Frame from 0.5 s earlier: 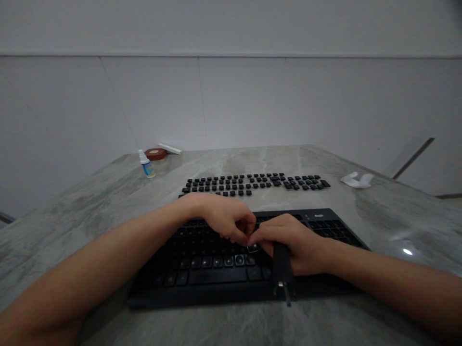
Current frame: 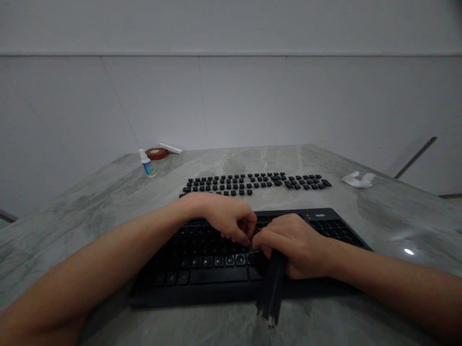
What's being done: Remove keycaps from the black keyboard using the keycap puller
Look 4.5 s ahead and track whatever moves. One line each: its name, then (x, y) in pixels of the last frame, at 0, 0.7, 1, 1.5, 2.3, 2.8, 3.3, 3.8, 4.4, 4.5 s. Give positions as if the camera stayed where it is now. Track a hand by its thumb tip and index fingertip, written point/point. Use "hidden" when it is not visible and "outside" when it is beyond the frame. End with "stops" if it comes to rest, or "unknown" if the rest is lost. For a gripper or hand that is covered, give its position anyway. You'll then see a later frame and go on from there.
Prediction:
black keycap puller: (273, 284) (269, 264) (264, 251) (262, 241) (261, 232) (265, 223) (271, 222) (284, 225) (276, 215) (276, 212)
left hand: (247, 245)/(246, 243) (245, 237)/(250, 244) (244, 239)/(250, 245) (245, 237)/(247, 241) (239, 234)/(246, 241) (250, 239)/(247, 242) (254, 240)/(249, 241) stops
right hand: (271, 250)/(264, 256) (270, 249)/(256, 247) (272, 249)/(255, 242) (267, 245)/(255, 240) (262, 241)/(253, 237) (260, 238)/(254, 238) (265, 235)/(257, 241) (256, 237)/(257, 242) (250, 236)/(272, 259) (249, 234)/(276, 256)

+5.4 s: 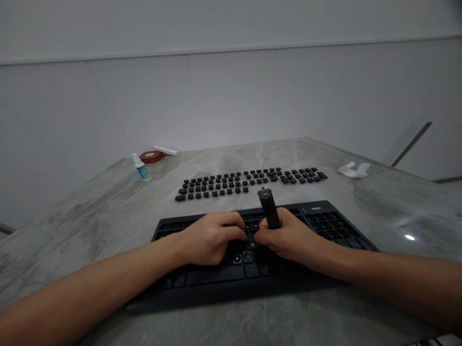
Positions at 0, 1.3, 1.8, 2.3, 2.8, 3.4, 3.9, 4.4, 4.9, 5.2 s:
black keycap puller: (269, 210) (275, 211) (286, 203) (299, 195) (273, 199) (267, 203) (275, 201) (267, 209) (266, 207) (265, 205)
black keycap: hidden hidden hidden (244, 213) (247, 217) (247, 220) (247, 217) (248, 228) stops
left hand: (229, 238)/(251, 245) (253, 249)/(254, 251) (254, 246)/(257, 245) (243, 221)/(246, 206) (245, 223)/(244, 215) (247, 229)/(245, 218) (246, 222)/(243, 215) (250, 238)/(249, 227) stops
right hand: (258, 238)/(273, 243) (258, 236)/(276, 246) (261, 225)/(282, 237) (262, 209)/(281, 230) (249, 215)/(251, 224) (249, 220)/(255, 228) (255, 214)/(254, 212) (249, 224)/(254, 236) (249, 224)/(256, 234) (250, 225)/(257, 232)

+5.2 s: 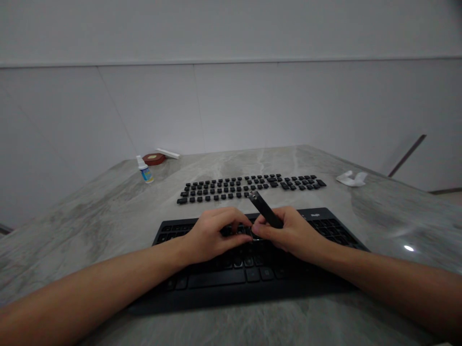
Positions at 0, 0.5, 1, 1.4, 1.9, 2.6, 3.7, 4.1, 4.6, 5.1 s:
black keycap puller: (266, 210) (273, 171) (262, 181) (270, 170) (262, 186) (258, 187) (263, 186) (261, 186) (257, 196) (266, 180)
black keycap: (250, 231) (263, 189) (258, 197) (258, 196) (258, 196) (255, 194) stops
left hand: (252, 240)/(249, 229) (248, 228)/(245, 210) (243, 223)/(244, 213) (241, 222)/(243, 214) (235, 217)/(242, 216) (234, 216)/(242, 216) (233, 217)/(241, 223) stops
right hand: (251, 229)/(258, 237) (261, 189)/(274, 192) (258, 196)/(270, 195) (261, 179)/(268, 190) (259, 197)/(259, 195) (256, 195)/(259, 198) (261, 193)/(264, 198) (262, 193)/(261, 197) (259, 201)/(243, 195) (257, 186)/(261, 193)

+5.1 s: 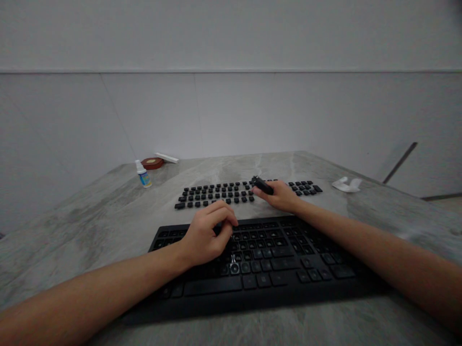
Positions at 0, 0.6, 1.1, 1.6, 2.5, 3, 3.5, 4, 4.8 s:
black keycap puller: (263, 185) (288, 225) (289, 229) (289, 230) (292, 218) (298, 231) (321, 276) (316, 264) (318, 267)
left hand: (229, 222)/(236, 229) (228, 250)/(245, 261) (227, 242)/(241, 249) (228, 241)/(241, 249) (228, 244)/(245, 251) (228, 245)/(245, 252) (230, 253)/(249, 267) stops
right hand: (255, 192)/(259, 199) (251, 239)/(254, 247) (255, 254)/(252, 257) (255, 256)/(254, 260) (257, 242)/(261, 254) (263, 258)/(270, 267) (273, 277)/(271, 284) (273, 272)/(271, 279) (277, 273)/(280, 284)

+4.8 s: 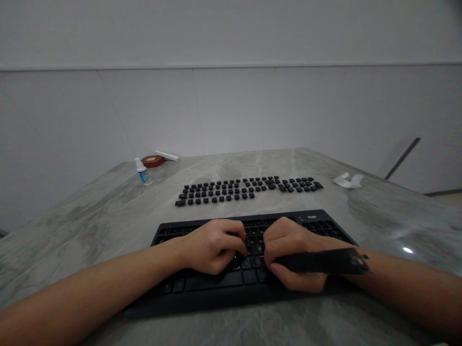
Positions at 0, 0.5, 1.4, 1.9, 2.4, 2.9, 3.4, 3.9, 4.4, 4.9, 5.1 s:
black keycap puller: (318, 262) (307, 245) (296, 227) (294, 222) (294, 224) (314, 268) (289, 216) (312, 257) (306, 246) (299, 229) (295, 224)
left hand: (232, 248)/(248, 261) (231, 248)/(249, 262) (233, 248)/(251, 260) (232, 248)/(253, 258) (233, 247)/(253, 258) (233, 248)/(252, 260) (232, 247)/(254, 258) stops
right hand: (277, 269)/(280, 279) (269, 261)/(271, 270) (259, 254)/(265, 260) (257, 252)/(265, 257) (257, 250)/(263, 256) (267, 271)/(270, 273) (253, 239)/(265, 252) (270, 270)/(271, 267) (265, 254)/(268, 259) (262, 248)/(267, 256) (262, 246)/(267, 256)

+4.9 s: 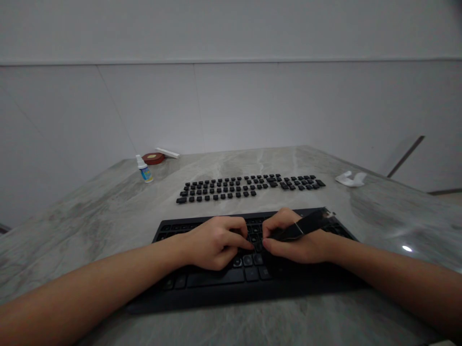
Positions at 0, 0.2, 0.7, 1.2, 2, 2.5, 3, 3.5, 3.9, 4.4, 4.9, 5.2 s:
black keycap puller: (302, 227) (298, 221) (301, 226) (303, 225) (303, 215) (308, 216) (303, 214) (298, 215) (296, 216) (299, 215) (316, 218) (305, 275)
left hand: (234, 245)/(256, 253) (234, 245)/(256, 253) (234, 245)/(256, 253) (234, 246)/(256, 253) (234, 245)/(258, 250) (244, 257)/(268, 252) (249, 259)/(273, 253) (248, 258)/(273, 252) (247, 257)/(275, 252) (250, 254)/(274, 253) (246, 239)/(257, 244) (245, 237)/(252, 242)
right hand: (264, 245)/(269, 253) (264, 243)/(269, 253) (266, 242)/(270, 253) (266, 242)/(267, 252) (266, 234)/(272, 247) (267, 233)/(268, 247) (261, 233)/(267, 247) (259, 233)/(279, 247) (260, 232)/(279, 246) (259, 233)/(280, 248) (262, 226)/(283, 247) (266, 244)/(264, 247)

